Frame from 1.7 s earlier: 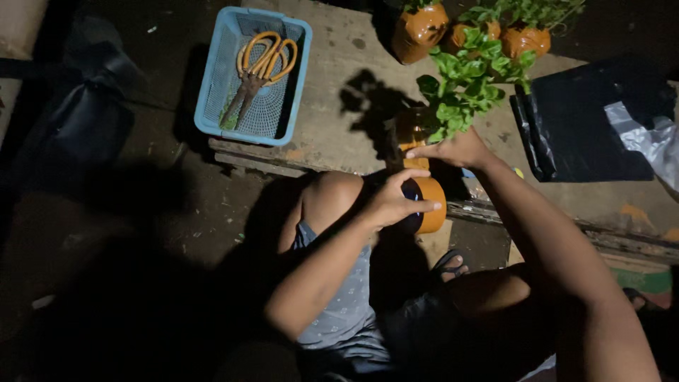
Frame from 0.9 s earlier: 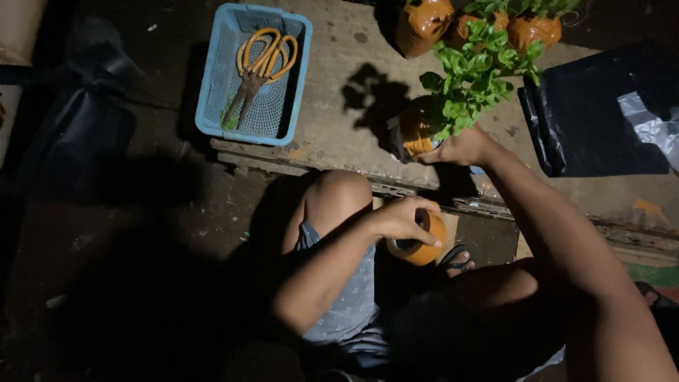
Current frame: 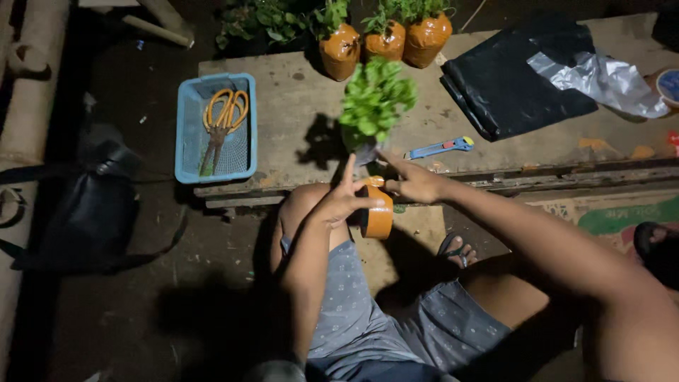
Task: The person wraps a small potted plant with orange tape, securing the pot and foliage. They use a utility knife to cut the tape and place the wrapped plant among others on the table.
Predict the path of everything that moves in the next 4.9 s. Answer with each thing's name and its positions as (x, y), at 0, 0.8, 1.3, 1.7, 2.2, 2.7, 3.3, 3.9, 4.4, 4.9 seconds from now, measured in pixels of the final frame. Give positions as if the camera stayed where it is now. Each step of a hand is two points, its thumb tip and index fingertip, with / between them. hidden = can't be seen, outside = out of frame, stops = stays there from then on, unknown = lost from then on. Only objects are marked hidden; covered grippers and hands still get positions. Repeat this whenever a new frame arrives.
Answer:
orange tape roll: (376, 212) (351, 185) (380, 200) (376, 189) (382, 182) (397, 163) (393, 171) (389, 171) (394, 169) (385, 172)
left hand: (377, 203)/(353, 157) (325, 162)/(324, 151) (331, 156)/(317, 143) (317, 138)/(301, 122) (328, 102)/(331, 97) (317, 94)/(324, 87) (328, 98)/(329, 90) (305, 104)/(308, 87) (335, 103)/(331, 91) (393, 137)/(375, 126)
right hand: (385, 187)/(380, 148) (366, 205)/(363, 190) (380, 172)/(389, 180) (375, 162)/(373, 175) (395, 154)/(380, 167) (406, 139)/(404, 150) (400, 153)/(410, 167) (388, 149)/(400, 163) (388, 148)/(397, 162) (385, 159)/(393, 157)

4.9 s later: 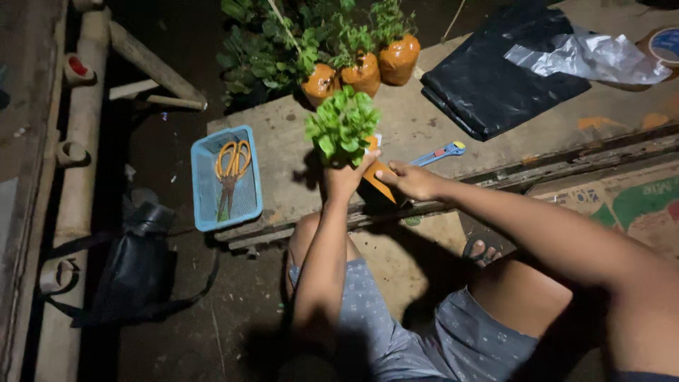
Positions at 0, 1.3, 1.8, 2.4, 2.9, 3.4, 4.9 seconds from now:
orange tape roll: (381, 186) (390, 189) (390, 192) (391, 192) (392, 193) (387, 206) (356, 207)
leafy green plant in a plastic bag pot: (345, 136) (352, 133) (352, 133) (352, 133) (365, 130) (367, 134) (344, 132)
blue utility knife: (438, 155) (417, 160) (390, 146) (399, 148) hidden hidden (423, 143)
left hand: (377, 153)/(360, 145) (402, 191)/(364, 165) (402, 192)/(363, 167) (403, 192)/(364, 168) (400, 193)/(387, 169) (396, 211)/(389, 182) (337, 183)/(338, 173)
right hand: (377, 174)/(387, 170) (429, 159)/(423, 147) (411, 146)/(389, 140) (414, 153)/(390, 154) (396, 161)/(385, 141) (370, 167)/(358, 143) (377, 226)/(370, 211)

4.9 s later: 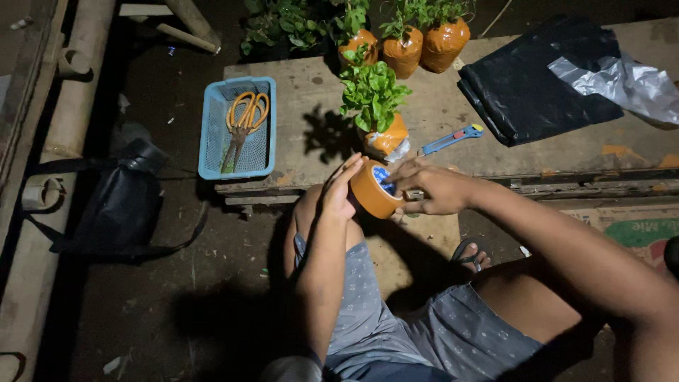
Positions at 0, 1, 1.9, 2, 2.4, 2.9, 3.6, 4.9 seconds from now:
orange tape roll: (376, 189) (393, 183) (401, 181) (403, 181) (406, 181) (402, 176) (403, 181) (412, 186)
leafy green plant in a plastic bag pot: (378, 109) (378, 109) (380, 111) (380, 111) (378, 110) (372, 105) (364, 118) (371, 104)
left hand: (358, 161)/(360, 151) (335, 104)/(330, 83) (343, 99)/(340, 86) (343, 97)/(346, 86) (345, 97)/(346, 92) (358, 112)/(355, 112) (408, 145)/(397, 135) (415, 129)/(404, 123)
right hand: (398, 212)/(392, 196) (405, 166)/(403, 170) (409, 165)/(416, 175) (410, 165)/(419, 175) (402, 154)/(415, 171) (401, 146)/(406, 161) (408, 182)/(406, 179) (412, 172)/(431, 176)

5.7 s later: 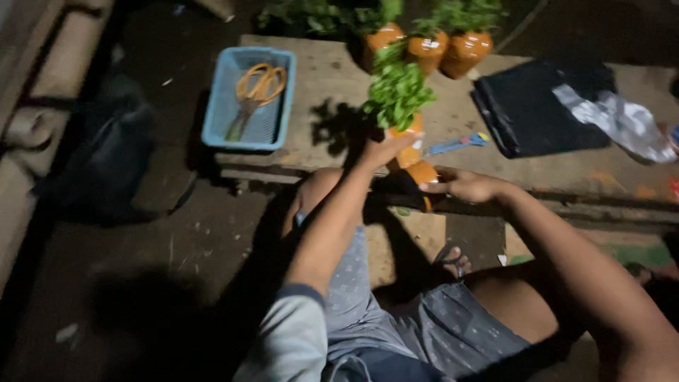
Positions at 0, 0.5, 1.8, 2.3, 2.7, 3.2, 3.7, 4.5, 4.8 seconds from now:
orange tape roll: (418, 185) (421, 189) (420, 186) (421, 187) (423, 183) (416, 176) (426, 217) (409, 219) (411, 215)
leafy green plant in a plastic bag pot: (399, 108) (405, 98) (405, 98) (405, 98) (405, 98) (409, 87) (406, 89) (425, 96) (425, 96)
blue utility knife: (456, 144) (456, 144) (451, 137) (440, 152) (450, 150) (463, 148) (479, 144) stops
left hand: (425, 127)/(416, 110) (430, 181)/(407, 156) (427, 175)/(398, 159) (428, 178)/(400, 161) (434, 176)/(421, 154) (428, 167)/(419, 147) (439, 216)/(435, 191) (417, 204)/(404, 160) (418, 206)/(402, 153)
right hand: (420, 188)/(420, 175) (453, 195)/(428, 175) (464, 149)/(455, 137) (452, 157)/(458, 160) (450, 151)/(446, 115) (407, 139)/(395, 136) (404, 153)/(398, 126) (408, 177)/(419, 141) (413, 194)/(428, 194)

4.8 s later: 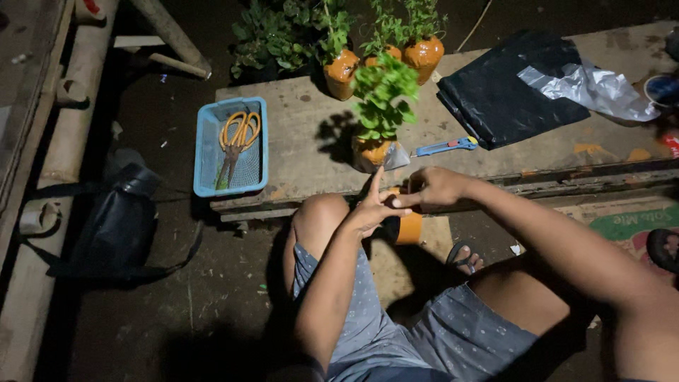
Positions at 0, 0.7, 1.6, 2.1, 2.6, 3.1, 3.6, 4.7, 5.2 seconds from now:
orange tape roll: (403, 224) (416, 207) (415, 166) (408, 171) (402, 173) (402, 177) (412, 193) (420, 194) (418, 195)
leafy green plant in a plastic bag pot: (381, 114) (381, 114) (381, 114) (381, 114) (381, 114) (395, 106) (398, 107) (403, 108) (403, 108)
blue utility knife: (446, 146) (446, 146) (446, 146) (446, 146) (446, 146) (446, 146) (446, 146) (431, 147) (423, 154)
left hand: (407, 215)/(382, 166) (343, 163)/(333, 154) (342, 122)/(328, 113) (344, 130)/(339, 126) (343, 129)/(325, 120) (409, 144)/(391, 135) (402, 145)/(392, 132) (431, 193)/(402, 172) (430, 191)/(401, 173)
right hand: (397, 205)/(415, 200) (405, 188)/(419, 193) (420, 147)/(424, 162) (413, 155)/(420, 165) (407, 153)/(416, 166) (404, 165)/(407, 174) (414, 172)/(420, 185) (444, 153)/(440, 140) (442, 157)/(419, 153)

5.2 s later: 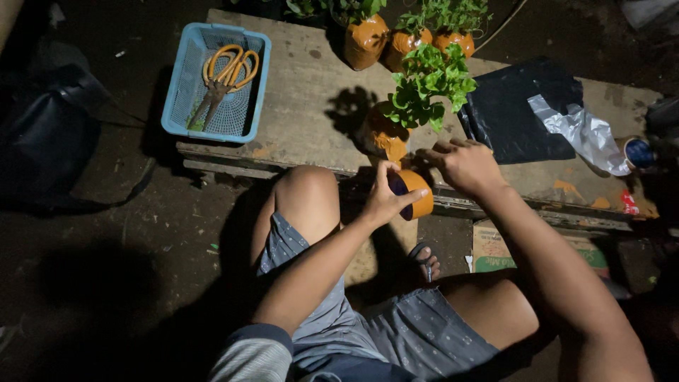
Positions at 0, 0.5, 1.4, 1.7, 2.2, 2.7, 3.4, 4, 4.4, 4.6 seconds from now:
orange tape roll: (410, 194) (410, 193) (402, 201) (393, 234) (382, 194) (381, 182) (412, 178) (417, 167) (417, 171) (412, 172)
leafy green plant in a plastic bag pot: (416, 101) (416, 101) (422, 104) (418, 106) (412, 116) stops
blue utility knife: (429, 155) (439, 153) (466, 159) stops
left hand: (423, 194)/(398, 167) (423, 192)/(398, 168) (415, 203)/(408, 179) (409, 242)/(409, 219) (385, 195)/(391, 166) (356, 151)/(351, 144) (357, 124)/(345, 112) (359, 128)/(350, 103) (360, 134)/(349, 106) (358, 120)/(354, 102)
right hand: (444, 162)/(422, 152) (441, 159)/(437, 158) (389, 158)/(383, 133) (389, 163)/(386, 127) (407, 176)/(406, 175) (402, 180)/(399, 185) (418, 155)/(413, 170) (420, 157)/(423, 169) (418, 164)/(421, 172) (412, 166)/(418, 176)

